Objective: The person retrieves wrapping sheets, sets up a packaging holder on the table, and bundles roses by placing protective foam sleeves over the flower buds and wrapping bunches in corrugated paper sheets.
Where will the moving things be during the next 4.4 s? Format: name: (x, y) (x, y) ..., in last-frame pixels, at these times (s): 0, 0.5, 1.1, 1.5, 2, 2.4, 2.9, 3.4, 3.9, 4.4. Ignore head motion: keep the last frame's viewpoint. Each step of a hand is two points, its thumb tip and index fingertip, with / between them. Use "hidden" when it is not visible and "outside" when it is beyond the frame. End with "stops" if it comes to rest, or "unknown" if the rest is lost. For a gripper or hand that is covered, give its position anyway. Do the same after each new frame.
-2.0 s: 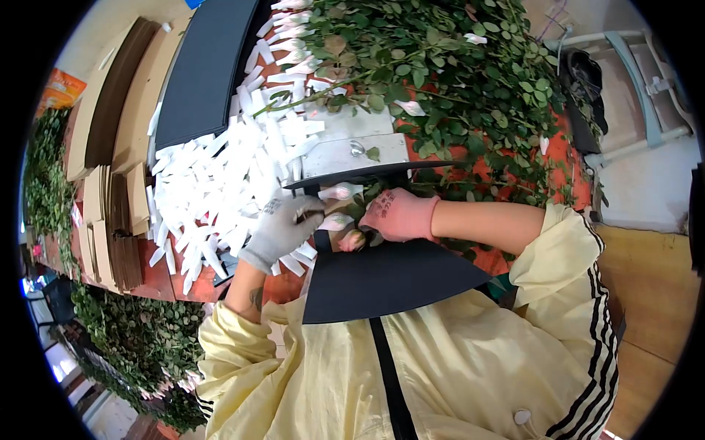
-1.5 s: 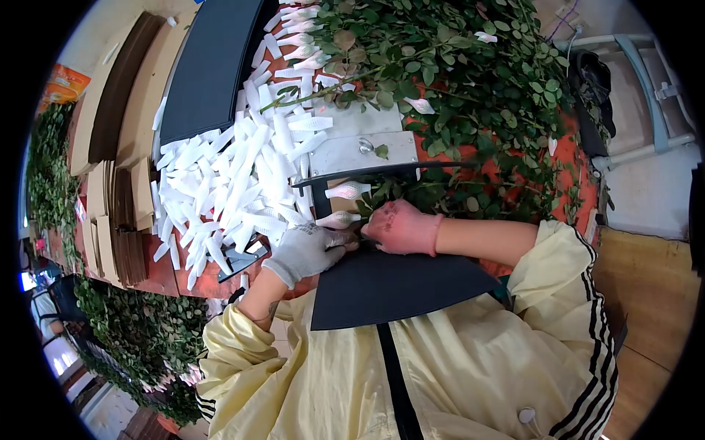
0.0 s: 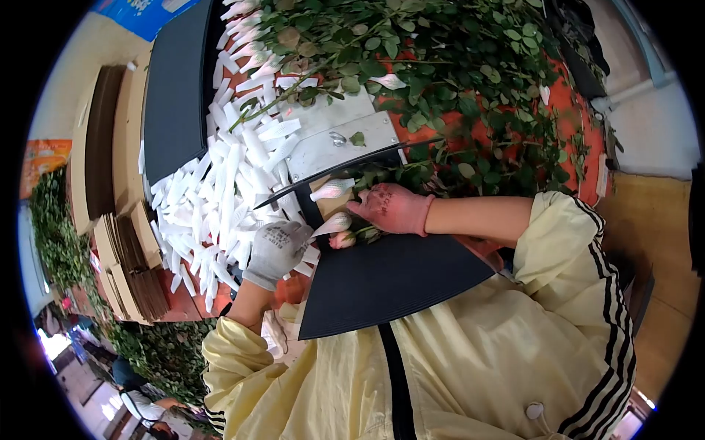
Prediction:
pink rose with leafy stem: (336, 189) (336, 189) (331, 209) (329, 209) (332, 212) hidden hidden hidden hidden hidden
rose with white foam sleeve: hidden hidden hidden hidden hidden hidden (259, 64) (358, 49) (345, 50) (345, 50)
white foam bud sleeve: (331, 190) (331, 190) (327, 211) (322, 212) hidden hidden hidden hidden hidden hidden
left hand: (301, 239)/(305, 233) (340, 240)/(345, 223) (330, 251)/(337, 232) (304, 222)/(303, 221) (314, 212)/(324, 198) (333, 220)/(336, 206) (338, 223)/(333, 202) (340, 230)/(334, 208) (346, 222)/(337, 197) (346, 215)/(338, 196)
right hand: (369, 212)/(354, 204) (369, 219)/(351, 205) (364, 210)/(345, 196) (366, 200)/(347, 191) (364, 207)/(351, 197) (283, 104)/(262, 90) (289, 32)/(286, 22) (553, 42)/(553, 35) outside outside

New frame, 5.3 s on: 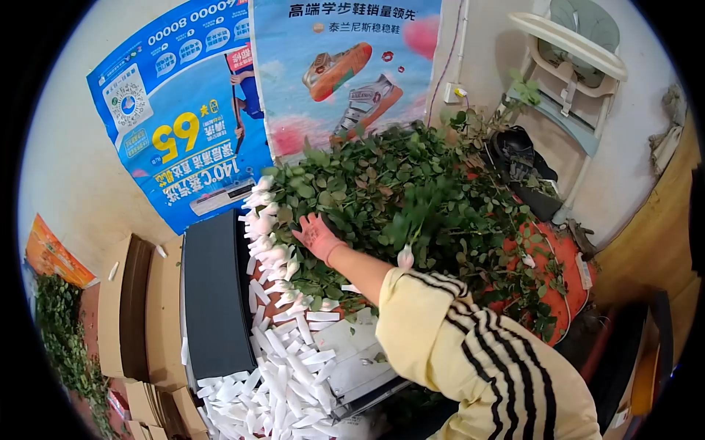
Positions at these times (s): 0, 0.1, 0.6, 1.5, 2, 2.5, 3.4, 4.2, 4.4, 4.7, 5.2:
bunch of pink roses: hidden hidden (319, 226) (440, 85) (595, 74) (615, 12) (627, 142) (413, 381) (414, 389) (426, 387) (432, 384)
left hand: (381, 420)/(372, 407) (381, 421)/(371, 407) (381, 417)/(373, 403) (421, 376)/(410, 334) (456, 374)/(443, 340) (458, 230)/(390, 186) (304, 287)/(290, 230) (364, 420)/(369, 405) (375, 412)/(381, 397) (374, 405)/(377, 391) (380, 411)/(378, 397)
right hand: (310, 236)/(294, 226) (317, 241)/(298, 228) (323, 234)/(311, 220) (436, 77)/(434, 71) (620, 73)/(627, 64) unknown

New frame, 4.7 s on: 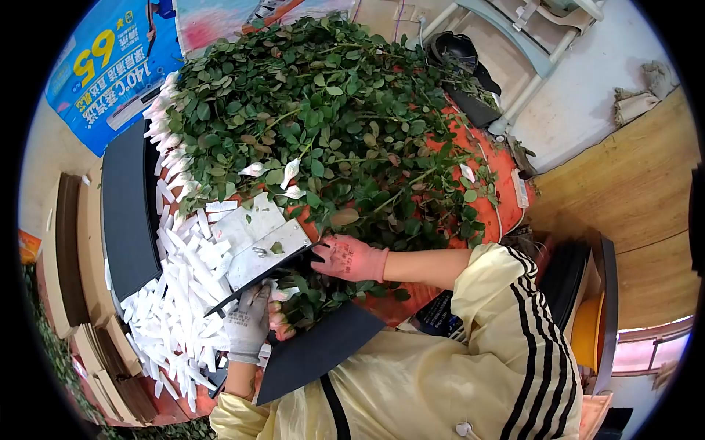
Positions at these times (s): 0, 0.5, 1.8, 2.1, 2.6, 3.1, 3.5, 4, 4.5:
bunch of pink roses: (325, 284) (324, 278) (300, 281) (294, 283) (300, 286) (296, 289) (305, 291) (306, 297) (302, 302)
white foam bud sleeve: hidden hidden (260, 293) (257, 293) (265, 291) (257, 300) (262, 298) (253, 305) (244, 312)
left hand: (267, 303)/(268, 287) (274, 312)/(271, 295) (286, 335)/(273, 313) (284, 335)/(276, 319) (287, 334)/(274, 312) (264, 322)/(255, 304) (247, 316)/(242, 310) (231, 331)/(232, 320) (270, 340)/(275, 323)
right hand: (330, 267)/(313, 262) (331, 255)/(323, 251) (306, 295)/(282, 285) (300, 304)/(278, 295) (288, 289)/(273, 276) (286, 290)/(273, 284) (288, 289)/(275, 282) (284, 291)/(273, 284) (286, 304)/(279, 296)

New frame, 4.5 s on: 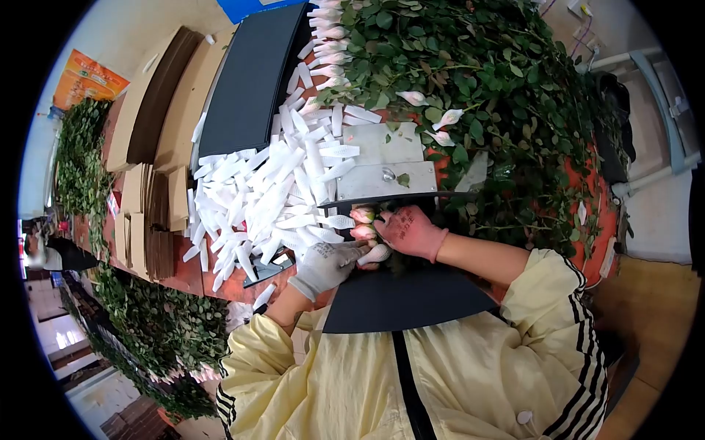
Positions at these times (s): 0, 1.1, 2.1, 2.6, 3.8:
bunch of pink roses: (405, 242) (418, 229) (405, 233) (408, 240) (411, 239)
white foam bud sleeve: (374, 254) (377, 220) (357, 212) (361, 211) hidden
left hand: (352, 263)/(368, 249) (377, 258)/(367, 224) (373, 259)/(367, 234) (345, 219)/(344, 207) (347, 229)/(360, 219)
right hand: (387, 236)/(384, 226) (418, 234)/(407, 211) (387, 221)/(378, 211) (389, 219)/(379, 207) (392, 232)/(388, 223)

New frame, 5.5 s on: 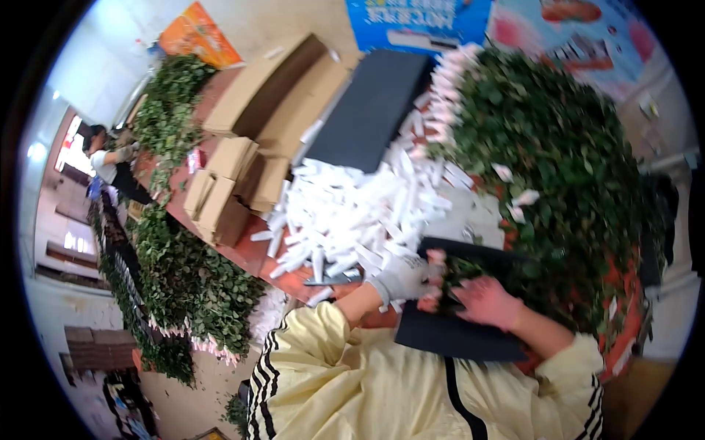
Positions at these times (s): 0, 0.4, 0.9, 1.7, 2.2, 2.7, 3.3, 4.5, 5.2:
black corrugated paper sheet: (367, 108) (367, 108) (370, 103) (479, 239) (465, 255) (492, 235) (498, 238) (467, 242) (466, 246)
small brown cardboard piece: hidden (213, 206) (213, 206) (213, 206) (213, 206) (213, 206) (206, 193) (442, 284) (452, 286)
left hand: (437, 290)/(440, 273) (308, 164)/(307, 141) (367, 164)/(370, 149) (408, 274)/(407, 270) (419, 284)/(414, 297) (276, 230)/(263, 221) (220, 206)/(190, 195) (417, 275)/(416, 278) (420, 283)/(411, 288)
right hand: (460, 315)/(458, 291) (498, 301)/(499, 280) (499, 289)/(495, 273) (536, 284)/(538, 262) (458, 316)/(445, 297) (452, 313)/(440, 299) (452, 316)/(444, 300) (451, 288)/(446, 266) (462, 283)/(456, 276)

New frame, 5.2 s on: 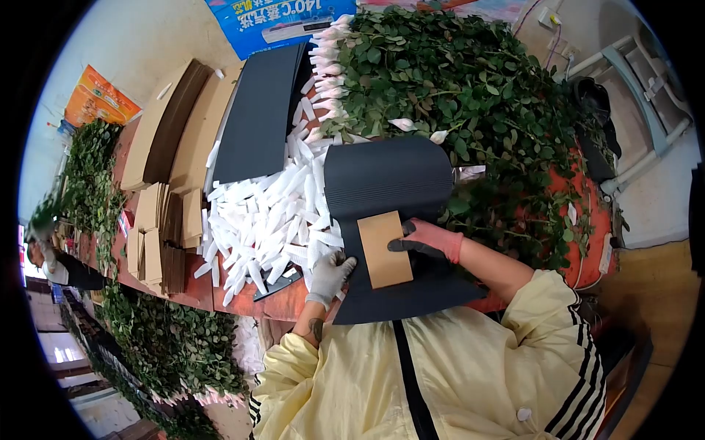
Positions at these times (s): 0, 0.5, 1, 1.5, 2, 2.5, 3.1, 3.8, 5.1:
small brown cardboard piece: (384, 250) (378, 249) (376, 250) (375, 251) (380, 249) (376, 250) (373, 253) (368, 251) (377, 263)
left hand: (354, 259)/(348, 267) (352, 261)/(345, 267) (326, 246)/(328, 219) (360, 273)/(364, 255) (367, 281)/(379, 255) (367, 270)/(380, 255) (346, 252)/(339, 241) (350, 258)/(342, 242) (405, 215)/(396, 184)
right hand: (392, 243)/(386, 239) (387, 241)/(397, 241) (383, 239)/(398, 239) (384, 241)/(401, 236) (413, 274)/(413, 259) (419, 299)/(408, 286) (395, 276)/(384, 251) (386, 279)/(375, 254) (398, 262)/(376, 241)

